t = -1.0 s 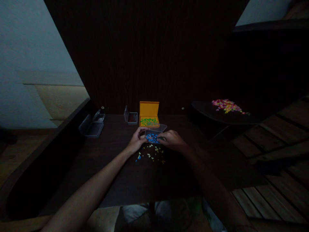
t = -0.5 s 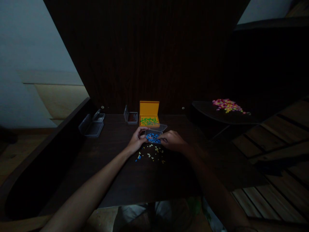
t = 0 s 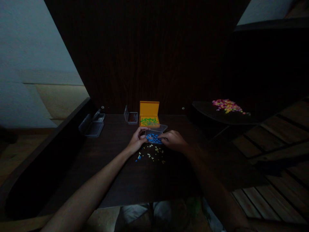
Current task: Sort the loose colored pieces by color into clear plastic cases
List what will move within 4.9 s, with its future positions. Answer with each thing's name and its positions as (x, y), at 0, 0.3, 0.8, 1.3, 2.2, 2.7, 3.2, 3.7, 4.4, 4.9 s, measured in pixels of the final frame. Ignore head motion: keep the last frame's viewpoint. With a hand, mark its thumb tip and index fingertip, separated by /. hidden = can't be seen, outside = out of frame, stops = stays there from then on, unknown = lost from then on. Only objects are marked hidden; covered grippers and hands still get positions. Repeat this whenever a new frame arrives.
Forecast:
right hand: (163, 139)/(157, 139) (163, 139)/(157, 139) (163, 139)/(158, 139) (143, 159)/(140, 159) (142, 155)/(141, 155) (153, 139)/(152, 139) (151, 139)/(150, 140) (155, 140)/(149, 140) (141, 161)/(142, 158) (140, 161)/(142, 160)

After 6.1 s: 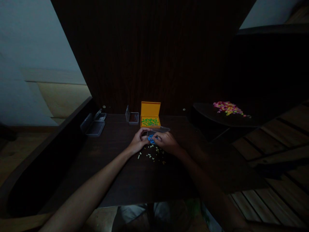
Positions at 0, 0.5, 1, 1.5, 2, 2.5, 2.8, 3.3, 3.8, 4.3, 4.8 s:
right hand: (153, 138)/(153, 140) (152, 138)/(152, 139) (152, 138)/(151, 139) (152, 138)/(152, 140) (151, 138)/(151, 140) (151, 138)/(151, 140) (152, 137)/(152, 138) (155, 141)/(150, 140) (147, 149)/(146, 148) (142, 152)/(143, 150) (145, 149)/(144, 149)

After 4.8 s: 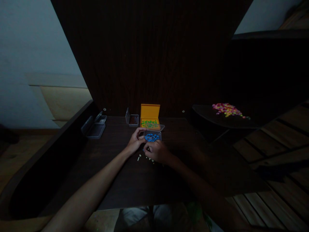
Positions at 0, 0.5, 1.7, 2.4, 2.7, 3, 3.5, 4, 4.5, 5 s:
clear case of blue pieces: (153, 135) (154, 137) (143, 124) (155, 133) (156, 133) (157, 134) (155, 133) (138, 117) (118, 110) (114, 116)
left hand: (147, 141)/(146, 131) (149, 144)/(148, 132) (137, 131)/(134, 121) (150, 141)/(144, 131) (153, 142)/(148, 130) (151, 144)/(153, 137) (152, 144)/(155, 144) (137, 129)/(140, 127) (121, 120)/(121, 120) (118, 124)/(119, 125)
right hand: (145, 151)/(144, 151) (155, 138)/(153, 138) (166, 132)/(162, 133) (159, 143)/(162, 124) (160, 143)/(162, 126) (160, 143)/(163, 126) (160, 143)/(163, 123) (162, 135)/(161, 131) (161, 137)/(160, 134) (161, 137)/(160, 133)

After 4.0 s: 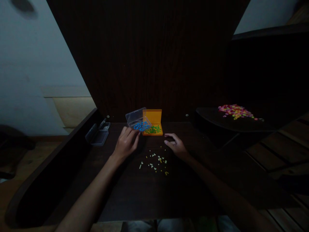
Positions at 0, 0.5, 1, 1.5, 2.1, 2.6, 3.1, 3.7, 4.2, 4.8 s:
clear case of blue pieces: (139, 123) (120, 117) (116, 123) (120, 127) (124, 125) stops
left hand: (138, 136)/(141, 134) (123, 127)/(123, 127) (120, 131)/(121, 132) (124, 133)/(124, 135) (129, 135)/(130, 130) (119, 132)/(119, 128) (115, 132)/(110, 131) (120, 132)/(114, 130) (117, 132)/(112, 130) (116, 131)/(111, 128)
right hand: (165, 141)/(164, 136) (164, 142)/(163, 139) (164, 143)/(163, 139) (164, 144)/(162, 140) (164, 145)/(162, 140) (164, 145)/(162, 140) (164, 145)/(161, 141) stops

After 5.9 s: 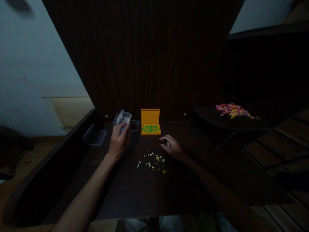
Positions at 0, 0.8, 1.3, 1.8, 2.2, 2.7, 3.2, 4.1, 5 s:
clear case with white label: (123, 119) (158, 143) (160, 143) (158, 146) (144, 133) (144, 134) (148, 136) (156, 142) (148, 138)
left hand: (127, 131)/(130, 124) (152, 155)/(161, 151) (154, 151)/(156, 146) (154, 151)/(156, 140) (145, 137)/(142, 128) (146, 139)/(143, 130) (149, 144)/(146, 132) (158, 151)/(155, 138) (149, 144)/(147, 133)
right hand: (162, 145)/(159, 141) (164, 138)/(164, 140) (166, 136)/(166, 141) (163, 139)/(163, 143) (161, 146)/(160, 145) (160, 146)/(159, 147) (160, 146)/(160, 146) (161, 143)/(158, 142) (146, 159)/(145, 158)

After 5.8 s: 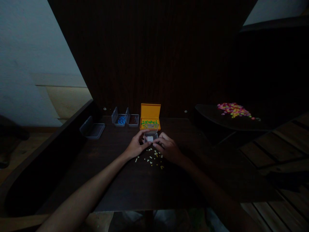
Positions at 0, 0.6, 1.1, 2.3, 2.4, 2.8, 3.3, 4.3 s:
clear case with white label: (151, 135) (156, 140) (151, 136) (150, 135) (150, 135) (150, 135) (155, 140) (156, 141)
left hand: (151, 143)/(150, 131) (156, 148)/(155, 135) (152, 143)/(149, 132) (150, 142)/(148, 132) (150, 142)/(148, 131) (151, 142)/(149, 132) (156, 147)/(155, 136) (157, 149)/(156, 138)
right hand: (154, 144)/(152, 144) (158, 141)/(155, 140) (159, 153)/(159, 152) (158, 158)/(156, 156) (158, 158)/(156, 156) (161, 148)/(161, 147) (161, 142)/(160, 141) (161, 145)/(159, 143)

